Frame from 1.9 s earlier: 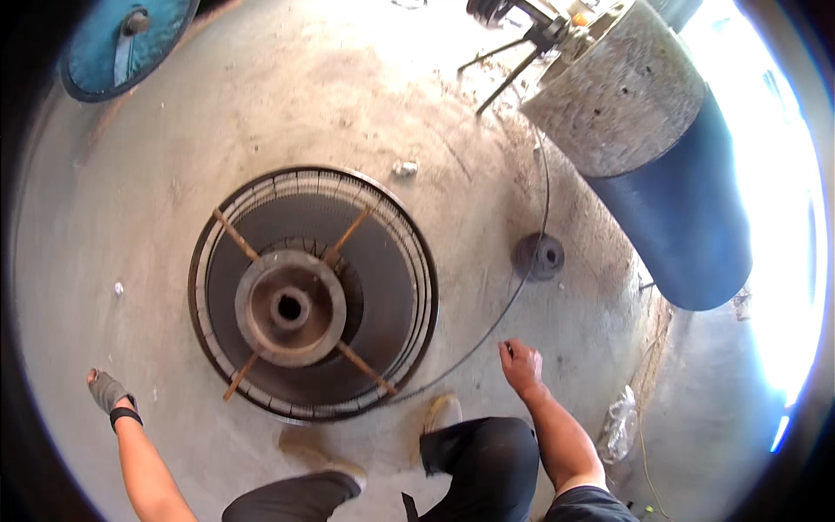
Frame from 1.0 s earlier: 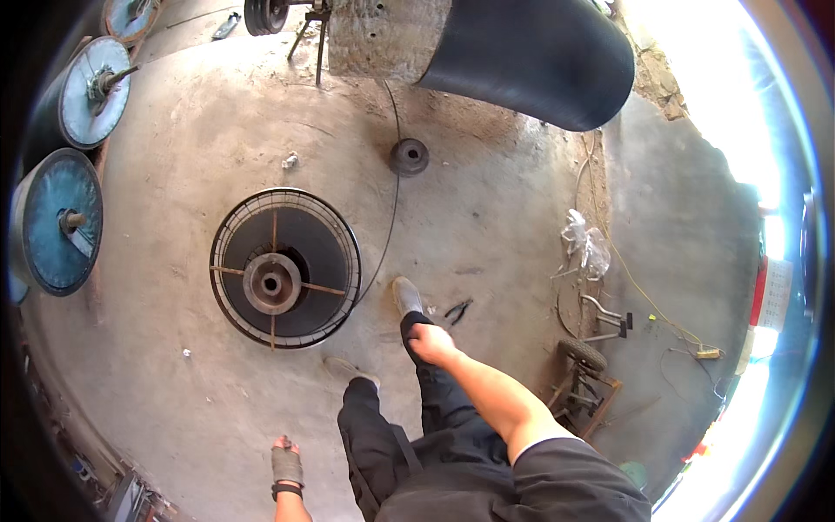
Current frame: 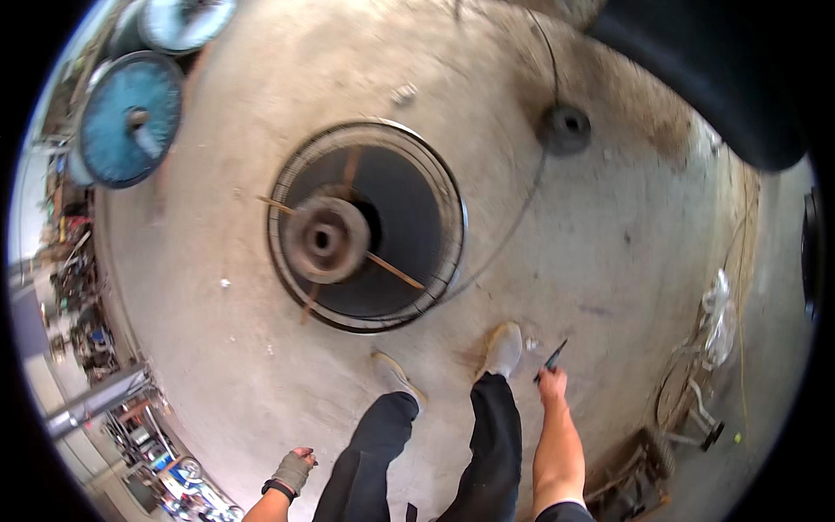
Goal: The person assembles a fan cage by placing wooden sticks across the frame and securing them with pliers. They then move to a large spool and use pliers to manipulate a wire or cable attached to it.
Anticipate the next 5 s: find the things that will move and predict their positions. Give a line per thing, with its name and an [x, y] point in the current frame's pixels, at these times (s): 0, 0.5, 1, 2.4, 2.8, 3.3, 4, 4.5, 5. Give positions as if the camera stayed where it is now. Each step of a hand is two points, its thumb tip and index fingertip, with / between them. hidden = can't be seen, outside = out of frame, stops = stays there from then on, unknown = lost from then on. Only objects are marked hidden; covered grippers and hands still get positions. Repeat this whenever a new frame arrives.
black pliers: [552, 360] [519, 355] [446, 421] hidden outside outside hidden hidden hidden
left hand: [313, 457]/[310, 451] [311, 506]/[313, 499] [256, 447]/[264, 445] [174, 49]/[173, 52] [193, 49]/[192, 56] outside unknown
right hand: [541, 370]/[545, 372] [529, 378]/[538, 365] [448, 432]/[465, 428] [253, 205]/[266, 224] outside outside unknown

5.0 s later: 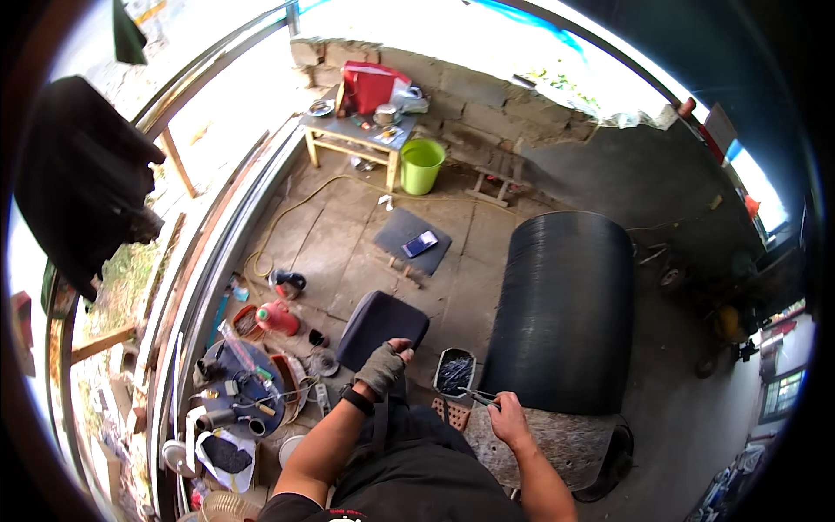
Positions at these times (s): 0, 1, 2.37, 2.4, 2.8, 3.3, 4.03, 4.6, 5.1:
black pliers: [481, 397] [452, 429] hidden hidden [373, 418] stops
dark drinking cup: [257, 427] [257, 427] [257, 427] [257, 427] [257, 427] [257, 427] [253, 433] [377, 459] [444, 403]
left hand: [411, 352]/[411, 345] [484, 335]/[480, 339] [414, 301]/[407, 295] [413, 302]/[406, 296] [402, 299]/[400, 293] [416, 321]/[412, 321] [412, 328]/[412, 328] [405, 335]/[403, 334] [407, 335]/[406, 338]
right hand: [490, 408]/[497, 404] [445, 438]/[440, 437] [361, 421]/[360, 424] [362, 419]/[362, 423] [362, 408]/[363, 411] [302, 434]/[285, 442] [260, 433]/[232, 432] [371, 449]/[364, 482] [419, 389]/[451, 432]

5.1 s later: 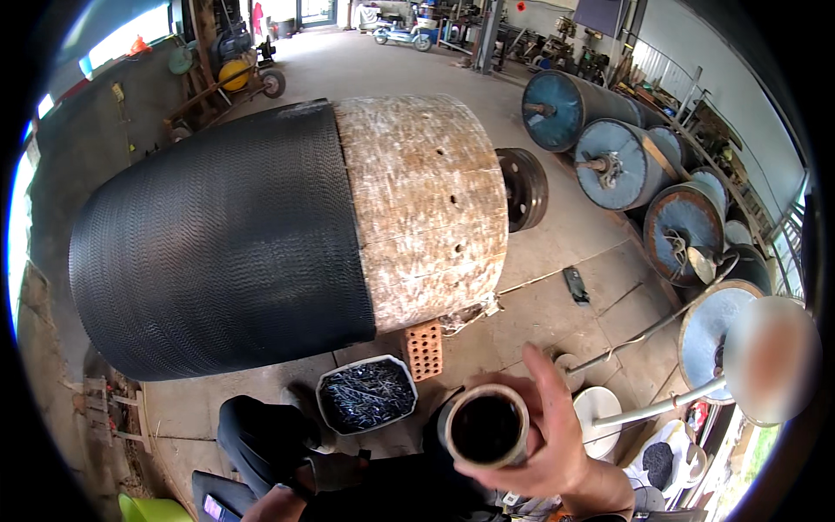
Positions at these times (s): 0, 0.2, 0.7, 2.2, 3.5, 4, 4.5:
dark drinking cup: [487, 427] [439, 477] [367, 440] [577, 430] [641, 498] hidden hidden
left hand: [360, 482]/[365, 478] [364, 482]/[369, 477] [365, 478]/[370, 473] [364, 468]/[369, 462] [361, 482]/[369, 473] [290, 272]/[279, 238] [296, 200]/[286, 170]
right hand: [465, 471]/[529, 346] outside/[488, 388] [375, 490]/[487, 445] [534, 470]/[597, 381] [555, 415]/[586, 400] [420, 357]/[449, 326] [403, 351]/[434, 322]

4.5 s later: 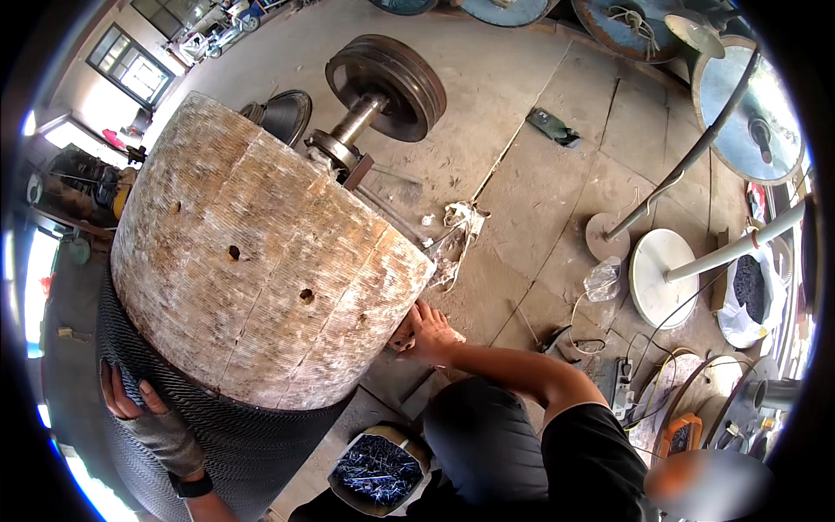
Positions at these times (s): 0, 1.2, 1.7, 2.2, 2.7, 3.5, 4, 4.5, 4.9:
perforated red brick: [404, 335] [439, 355] stops
long serrated metal wire: hidden [432, 239] [432, 239] [421, 254] [448, 279] [437, 307] [395, 357] [370, 422] [364, 413]
left hand: [136, 383]/[110, 368] [136, 388]/[118, 371] [137, 393]/[119, 377] [130, 390]/[112, 373] [140, 398]/[120, 380] [160, 385]/[145, 375] [185, 405]/[161, 391] [391, 406]/[378, 371] [417, 384]/[409, 378]
right hand: [403, 353]/[412, 299] [451, 376]/[430, 334] [451, 268]/[453, 261] [448, 248]/[446, 241] [461, 286]/[463, 282] [467, 305]/[470, 305] [441, 349]/[446, 347] [407, 388]/[418, 395] [376, 392]/[402, 391]

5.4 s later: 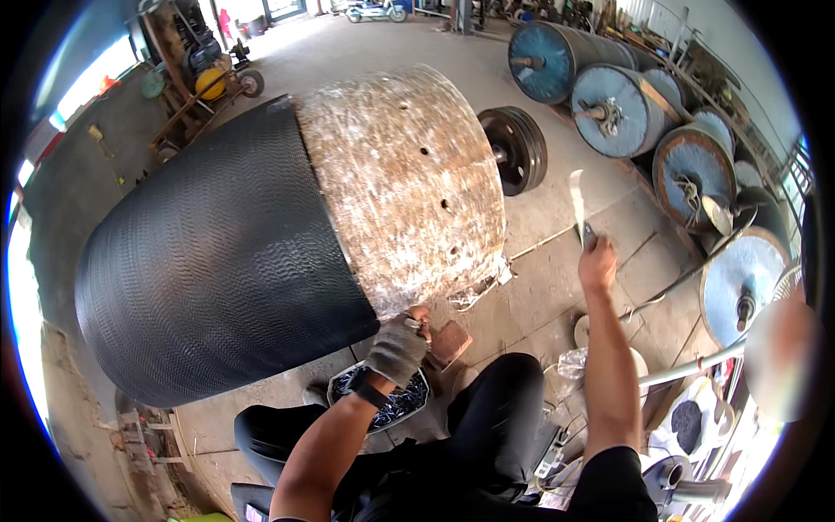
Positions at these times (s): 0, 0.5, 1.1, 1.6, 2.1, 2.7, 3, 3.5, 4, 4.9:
perforated red brick: [447, 345] [443, 344] [457, 325] [458, 301] [457, 302] [470, 312] stops
long serrated metal wire: [415, 322] [378, 328] [386, 327] [382, 326] [382, 326] [406, 336] [413, 359] [370, 306] [358, 287] [362, 282]
white cloth strip: [577, 202] [552, 288] stops
left hand: [424, 325]/[426, 314] [396, 329]/[398, 314] [400, 330]/[403, 313] [397, 331]/[401, 313] [397, 331]/[401, 315] [410, 335]/[413, 319] [403, 339]/[408, 322] [391, 323]/[388, 292] [380, 311]/[373, 311] [390, 307]/[384, 313]
right hand: [579, 246]/[588, 236] [447, 360]/[442, 332] [451, 349]/[463, 310] [452, 317]/[468, 288] [447, 312]/[465, 285] [496, 293]/[496, 288] [427, 320]/[423, 316] [399, 332]/[400, 332] [399, 322]/[395, 319] [400, 311]/[394, 310]

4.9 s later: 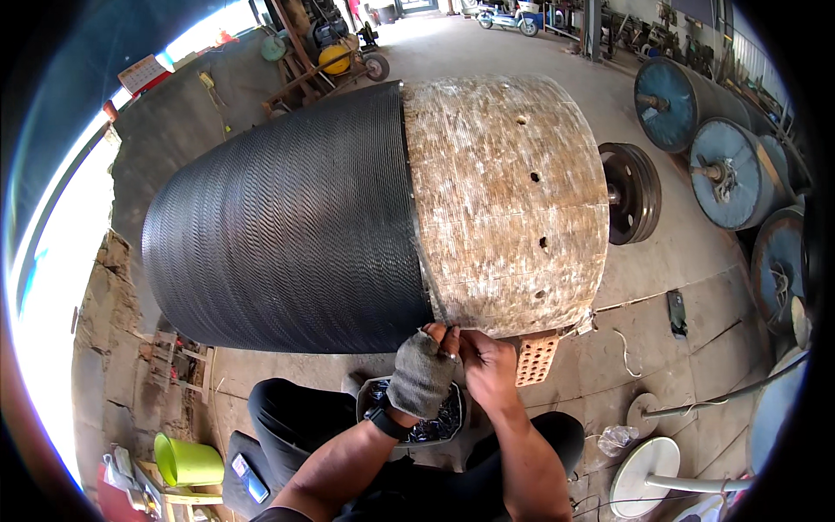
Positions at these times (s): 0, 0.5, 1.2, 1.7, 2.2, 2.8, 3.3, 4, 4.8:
black pliers: [563, 445] [563, 445] [563, 445] [563, 445] [563, 445] [563, 445] [563, 445] [536, 450] [581, 420]
long serrated metal wire: [433, 298] [426, 288] [403, 259] [421, 249] [439, 249] [440, 250] [453, 244] [478, 250] [545, 300]
left hand: [455, 332]/[447, 336] [454, 329]/[445, 335] [435, 313]/[429, 315] [450, 318]/[445, 324] [455, 315]/[452, 322] [458, 310]/[464, 300] [467, 308]/[468, 290] [485, 320]/[482, 307] [518, 342]/[529, 331]
right hand: [464, 339]/[459, 335] [462, 340]/[459, 335] [458, 349]/[454, 345] [466, 342]/[463, 341] [467, 346]/[467, 351] [456, 354]/[460, 349] [600, 445]/[598, 452] [540, 456]/[545, 452] [571, 434]/[570, 433]

